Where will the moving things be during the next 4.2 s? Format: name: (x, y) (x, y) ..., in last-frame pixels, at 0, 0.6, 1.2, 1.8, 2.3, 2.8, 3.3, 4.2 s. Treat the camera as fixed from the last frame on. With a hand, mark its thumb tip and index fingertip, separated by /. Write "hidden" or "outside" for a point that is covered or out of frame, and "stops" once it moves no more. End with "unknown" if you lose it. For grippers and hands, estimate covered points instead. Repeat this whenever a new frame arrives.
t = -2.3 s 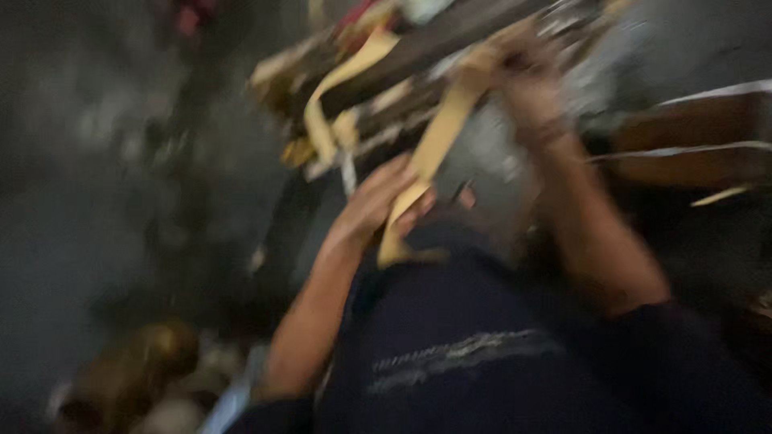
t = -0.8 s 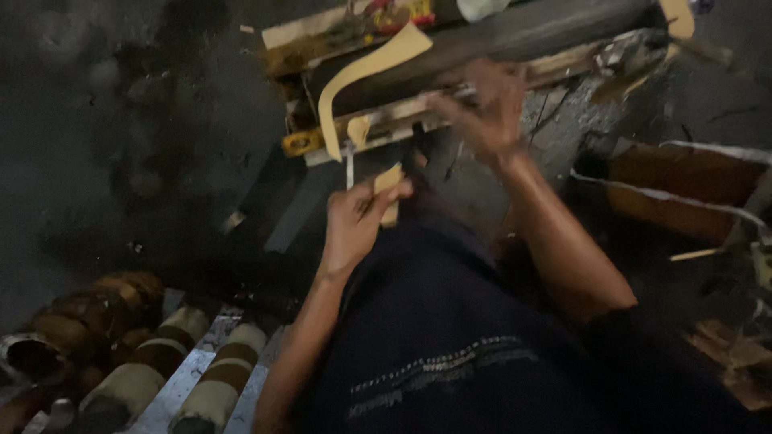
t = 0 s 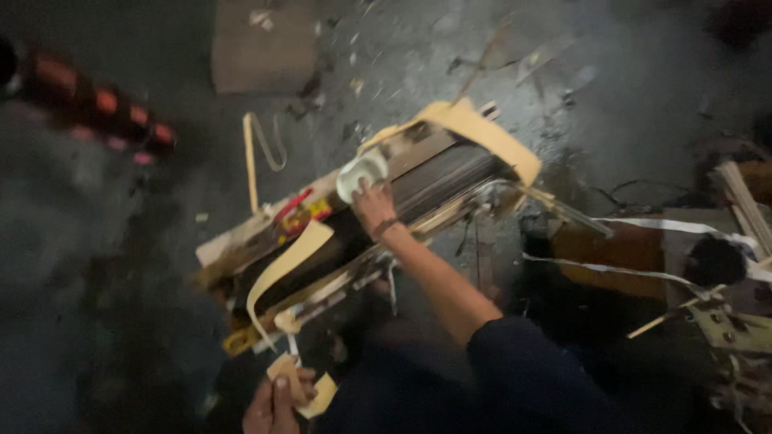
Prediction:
narrow tan paper strip: (302, 388) (295, 365) (313, 371) (376, 371) (359, 358) (326, 352) (345, 371) (291, 241)
left hand: (277, 376)/(289, 364) (276, 348)/(291, 341) (292, 343)/(309, 329) (314, 324)/(302, 306) (312, 294)/(305, 287) (293, 293)/(278, 277) (298, 299)/(296, 294) (297, 296)/(295, 288)
right hand: (358, 203)/(354, 194) (336, 240)/(338, 199) (339, 328)/(311, 310) (373, 331)/(370, 335) (339, 322)/(340, 321) (292, 304)/(298, 309) (314, 307)/(316, 310) (305, 281)/(314, 278)

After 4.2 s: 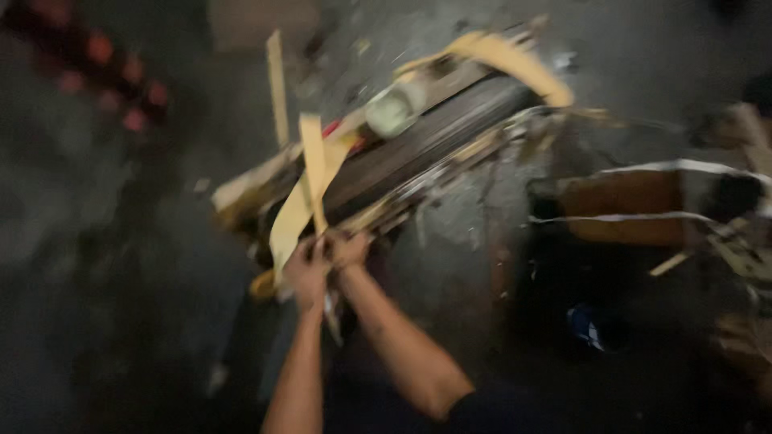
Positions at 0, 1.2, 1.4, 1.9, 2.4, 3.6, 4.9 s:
narrow tan paper strip: (315, 178) (351, 258) (336, 197) (351, 209) (350, 258) (344, 247) (345, 242)
left hand: (323, 237)/(319, 230) (326, 247)/(328, 234) (332, 237)/(329, 237) (329, 239)/(331, 243) (326, 254)/(326, 243) (334, 236)/(334, 239) (341, 231)/(336, 245)
right hand: (331, 221)/(339, 219) (343, 222)/(338, 233) (356, 223)/(348, 231) (332, 240)/(332, 226) (354, 273)/(355, 275) (349, 226)/(344, 223) (348, 237)/(344, 235)

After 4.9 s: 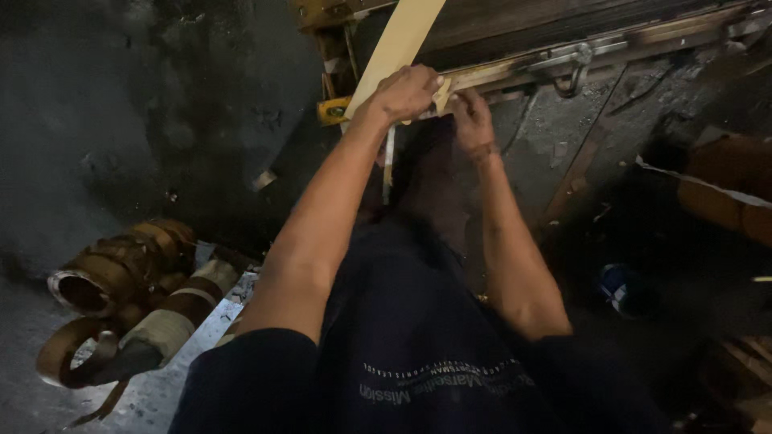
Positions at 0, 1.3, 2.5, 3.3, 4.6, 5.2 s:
narrow tan paper strip: (442, 94) (449, 108) (449, 105) (448, 86) (435, 87) (446, 85)
left hand: (441, 79)/(428, 94) (458, 98)/(456, 94) (465, 84)/(454, 94) (445, 85)/(448, 73) (434, 72)/(429, 73) (436, 77)/(438, 76)
right hand: (449, 89)/(444, 85) outside (425, 168)/(448, 138) (484, 62)/(471, 75) (451, 67)/(433, 68) (471, 72)/(482, 75)

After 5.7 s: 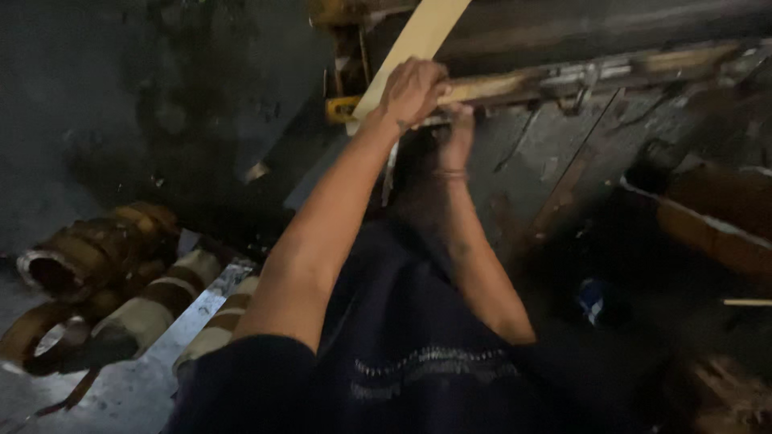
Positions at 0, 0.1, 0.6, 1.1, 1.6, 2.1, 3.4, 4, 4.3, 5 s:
narrow tan paper strip: (458, 90) (456, 94) (438, 94) stops
wide tan paper strip: (422, 39) (422, 39) (423, 38) (402, 86) (642, 219) outside outside outside outside outside
left hand: (450, 86)/(440, 87) (452, 84)/(442, 83) (394, 90)/(376, 72) (406, 144)/(394, 120) (595, 245)/(606, 130) (765, 261)/(749, 226) outside outside outside outside
right hand: (470, 95)/(450, 87) (489, 88)/(468, 71) (423, 117)/(422, 114) (421, 198)/(438, 165) (619, 190)/(611, 189) outside outside outside outside outside

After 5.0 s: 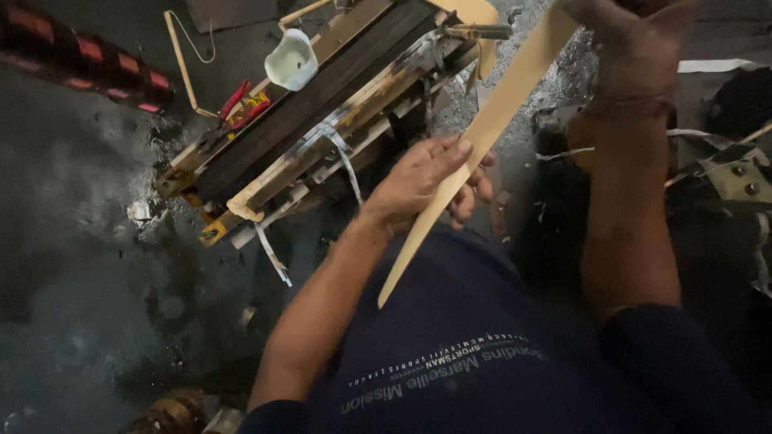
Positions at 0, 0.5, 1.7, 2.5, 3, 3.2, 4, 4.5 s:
wide tan paper strip: (473, 151) (483, 134) (278, 235) (258, 191) (306, 191) (339, 197) (361, 234) (328, 245)
left hand: (463, 140)/(481, 162) (453, 152)/(459, 175) (270, 219)/(286, 216) (241, 162)/(260, 163) (286, 155)/(303, 151) (319, 166)/(330, 156) (284, 182)/(286, 190) (284, 184)/(286, 181)
right hand: (589, 8)/outside (619, 10)/outside (329, 114)/(317, 84) (277, 109)/(255, 54) (317, 150)/(291, 112) (345, 158)/(319, 126) (327, 209)/(337, 202) (301, 205)/(305, 203)

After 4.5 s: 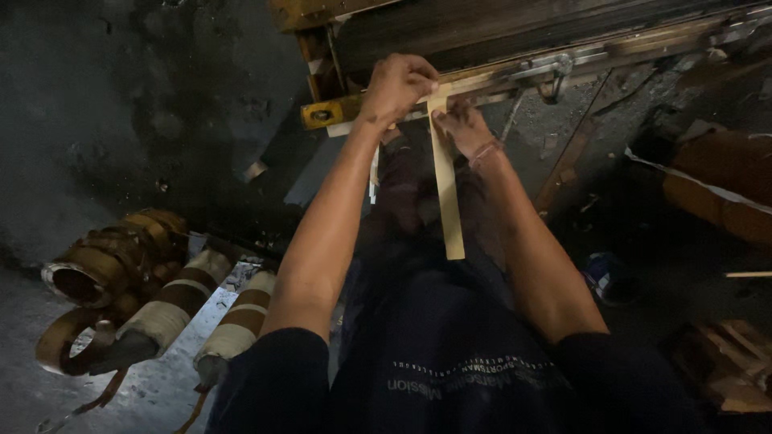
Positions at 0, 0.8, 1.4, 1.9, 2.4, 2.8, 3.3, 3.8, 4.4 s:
wide tan paper strip: (445, 175) (534, 67) (455, 125) (475, 114) (474, 35) (456, 103) (457, 107) (467, 114) (478, 53)
left hand: (436, 79)/(434, 74) (436, 83)/(425, 76) (435, 84)/(443, 75) (437, 88)/(436, 73) (432, 86)/(423, 75) (447, 104)/(439, 88) (417, 104)/(417, 90) (428, 114)/(437, 74) (448, 79)/(433, 102)
right hand: (434, 112)/(432, 107) (454, 75)/(465, 88) (471, 148)/(459, 155) (515, 77)/(468, 92) (453, 57)/(466, 56) (450, 119)/(453, 124) (459, 119)/(463, 127) (468, 116)/(459, 128) (454, 106)/(453, 104)

